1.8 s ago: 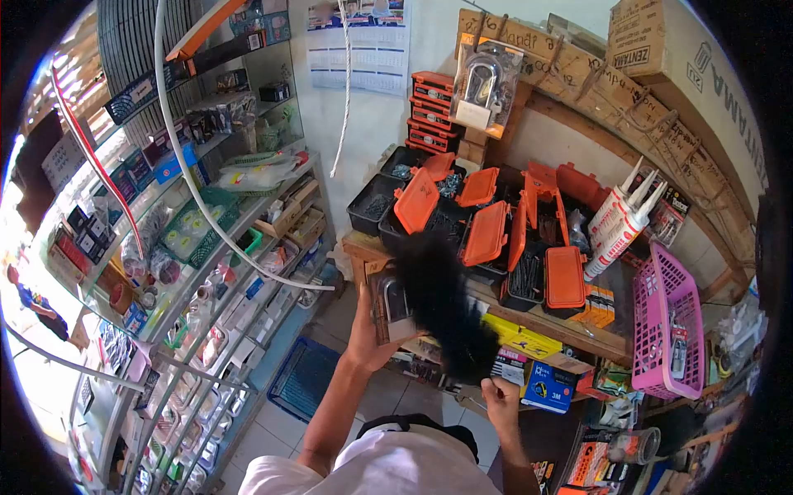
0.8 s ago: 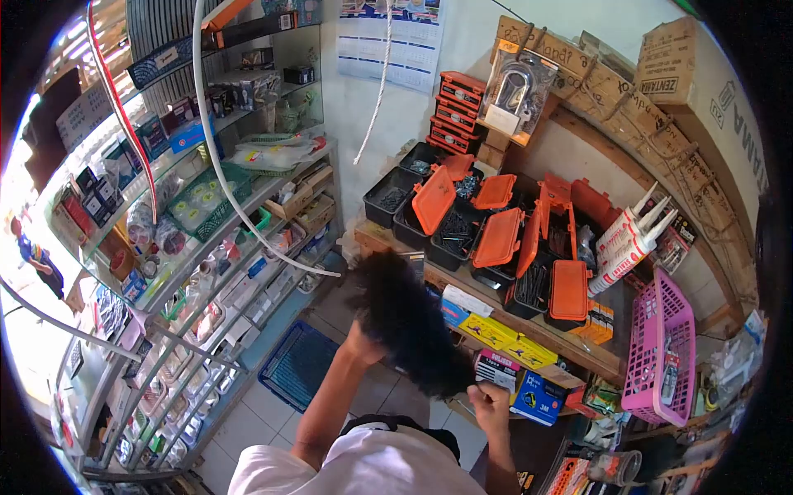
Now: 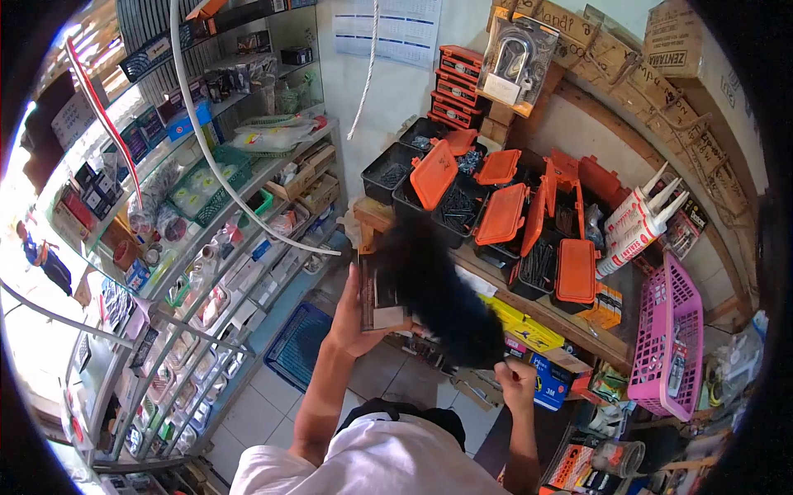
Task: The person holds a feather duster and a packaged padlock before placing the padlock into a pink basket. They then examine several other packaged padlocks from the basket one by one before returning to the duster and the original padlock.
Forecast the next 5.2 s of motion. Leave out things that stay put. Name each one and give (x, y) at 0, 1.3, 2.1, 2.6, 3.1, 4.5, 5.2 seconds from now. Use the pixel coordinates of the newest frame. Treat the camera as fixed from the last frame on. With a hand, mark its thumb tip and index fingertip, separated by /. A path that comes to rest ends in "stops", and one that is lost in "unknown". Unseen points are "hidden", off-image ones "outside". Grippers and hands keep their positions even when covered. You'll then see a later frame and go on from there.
black feather duster with pink handle: (440, 295) (445, 291) (429, 329) (413, 348) (405, 311) (451, 313) (423, 333)
long-shackle padlock in gray package: (382, 295) (389, 291) (410, 266) (394, 276) hidden (407, 302) (404, 301)
left hand: (356, 268)/(399, 263) (359, 283)/(401, 270) (375, 277)/(414, 271) (361, 269)/(405, 257) (399, 278)/(417, 258) (391, 284)/(426, 271) (383, 295)/(415, 291)
right hand: (496, 364)/(502, 380) (492, 363)/(506, 377) (499, 372)/(513, 384) (479, 389)/(491, 400) (462, 385)/(471, 398) (489, 388)/(498, 400) (479, 397)/(487, 411)

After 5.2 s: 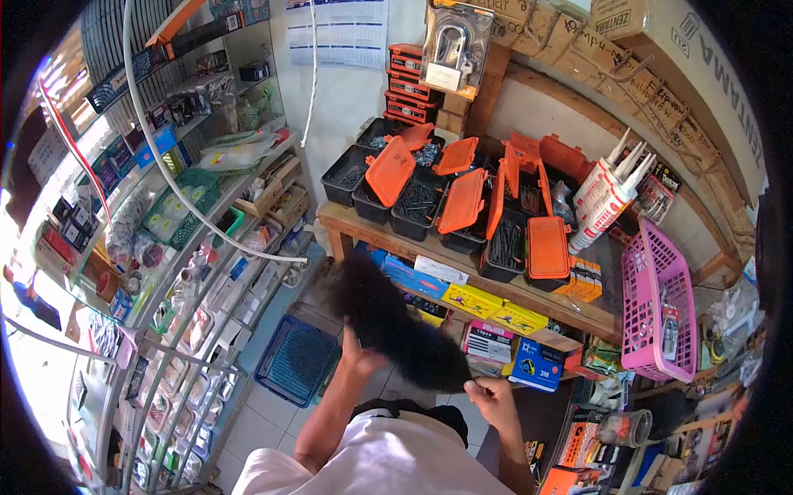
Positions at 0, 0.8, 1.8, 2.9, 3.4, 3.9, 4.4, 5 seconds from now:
black feather duster with pink handle: (399, 329) (390, 354) (400, 331) (373, 336) (370, 316) (377, 278) (390, 281) (391, 286)
long-shackle padlock in gray package: (374, 298) (375, 299) (337, 283) (358, 270) (377, 272) (356, 295) (328, 259) (322, 238)
left hand: (354, 295)/(384, 287) (343, 302)/(374, 283) (292, 278)/(355, 258) (310, 255)/(381, 247) (324, 258)/(382, 252) (339, 269)/(390, 260) (280, 246)/(339, 227) (276, 229)/(331, 206)
right hand: (465, 386)/(476, 399) (453, 410)/(461, 425) (452, 397)/(461, 413) (447, 388)/(457, 405) (444, 373)/(457, 391) (431, 358)/(440, 375) (438, 360)/(450, 377) (444, 356)/(458, 372)

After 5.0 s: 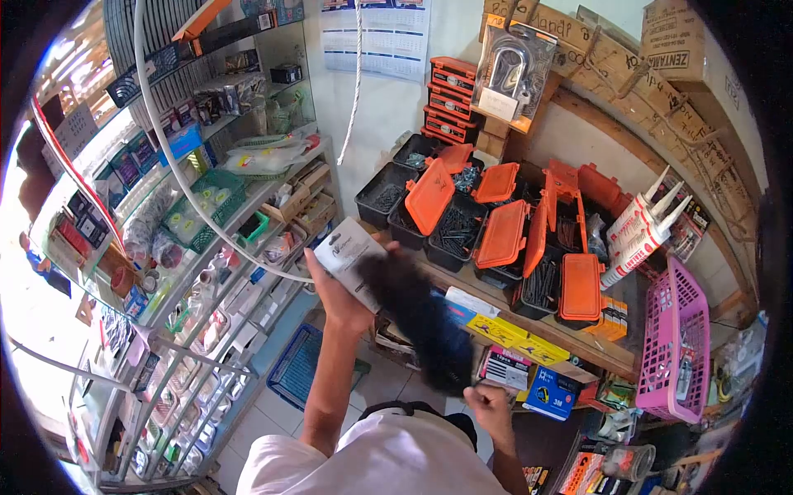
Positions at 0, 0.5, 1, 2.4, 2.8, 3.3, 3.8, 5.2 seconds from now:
black feather duster with pink handle: (424, 322) (444, 307) (419, 311) (468, 198) stops
long-shackle padlock in gray package: (354, 264) (383, 272) (370, 293) (361, 369) (362, 363) (488, 213) (512, 56) (549, 83)
left hand: (306, 251)/(366, 231) (335, 250)/(405, 234) (350, 267)/(403, 256) (328, 343)/(359, 352) (343, 337)/(362, 342) (445, 162)/(429, 153) outside/(469, 12) (492, 49)/(485, 59)
right hand: (467, 390)/(478, 404) (470, 387)/(479, 403) (460, 389)/(465, 410) (446, 273)/(472, 226) (425, 339)/(469, 283) (442, 260)/(463, 194) (511, 59)/(499, 41) (525, 115)/(530, 117)

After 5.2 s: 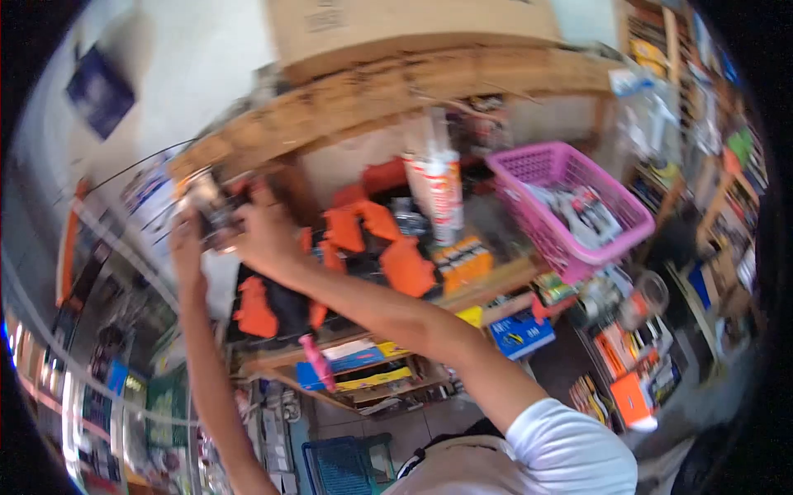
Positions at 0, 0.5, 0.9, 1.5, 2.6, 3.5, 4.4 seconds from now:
long-shackle padlock in gray package: (213, 210) (216, 220) (305, 180) stops
padlock in orange package: hidden hidden hidden (610, 210) (621, 173) (523, 228) (506, 254)
left hand: (190, 209)/(199, 211) (192, 228)/(182, 232) (257, 248)/(220, 248) (462, 286)/(424, 270) (630, 200)/(618, 181) (538, 235)/(524, 228) (521, 262)/(505, 254)
right hand: (227, 236)/(237, 228) (486, 327)/(465, 301) (595, 241)/(579, 226) (620, 199)/(612, 192) (634, 152)/(634, 151) (596, 216)/(582, 192) (581, 211)/(568, 202)

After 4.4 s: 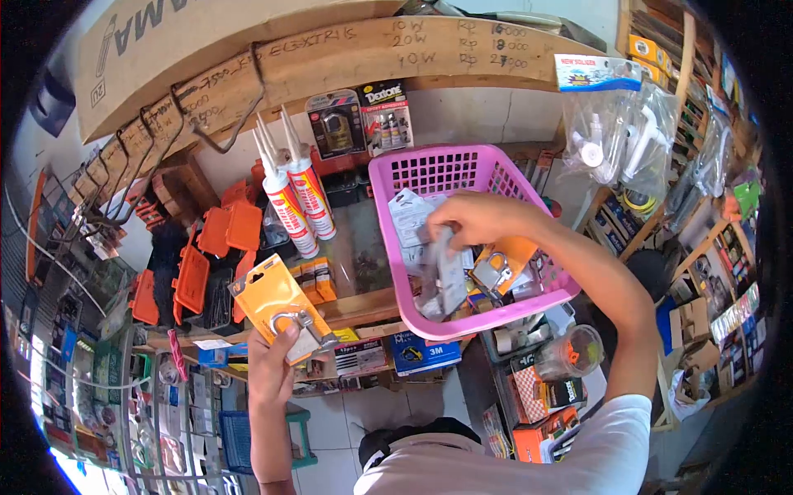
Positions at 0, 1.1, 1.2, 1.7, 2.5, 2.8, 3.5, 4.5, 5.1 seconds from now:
padlock in orange package: (284, 311) (268, 346) (272, 346) (254, 367) (261, 364) (265, 365) (266, 370) (268, 377) (274, 378)
white-backed padlock package: (444, 270) (418, 223) (418, 223) (415, 213) (420, 209) stops
padlock in red and black package: hidden hidden hidden hidden (477, 174) (513, 199) hidden hidden hidden
padlock in red and black package: hidden hidden hidden hidden hidden hidden hidden (443, 196) (457, 210)
left hand: (292, 326)/(294, 307) (273, 359)/(275, 342) (276, 359)/(277, 342) (259, 376)/(261, 362) (264, 371)/(266, 357) (266, 373)/(265, 357) (266, 377)/(268, 365) (268, 381)/(270, 371) (275, 383)/(277, 372)
right hand: (458, 255)/(439, 239) (479, 261)/(473, 245) (445, 272)/(448, 251) (436, 229)/(445, 228) (494, 152)/(490, 161) (516, 173)/(515, 178) (460, 220)/(438, 201) (459, 181)/(460, 190) (484, 193)/(487, 198)

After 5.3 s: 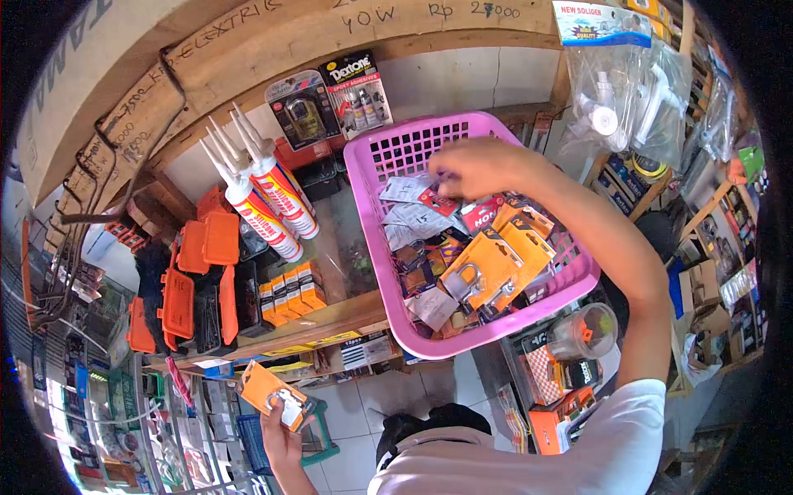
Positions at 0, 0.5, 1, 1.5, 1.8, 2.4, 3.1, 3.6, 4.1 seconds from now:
black feather duster with pink handle: (152, 297) (152, 297) (152, 297) (152, 297) (152, 297) (152, 297) (152, 297) (160, 307) (159, 331)
padlock in orange package: (276, 397) (282, 394) (281, 403) (293, 401) (298, 396) (246, 451) (195, 445) (184, 447) (179, 457)
padlock in dark blue package: (415, 266) (412, 265) (439, 273) (424, 271) (424, 271) (424, 271) hidden hidden hidden
right hand: (451, 193)/(447, 179) (455, 305)/(441, 294) (436, 248)/(436, 244) (521, 265)/(498, 237) (470, 477)/(422, 467) (257, 434)/(263, 433) (198, 420)/(205, 407) (176, 377)/(177, 379) (194, 434)/(194, 424)

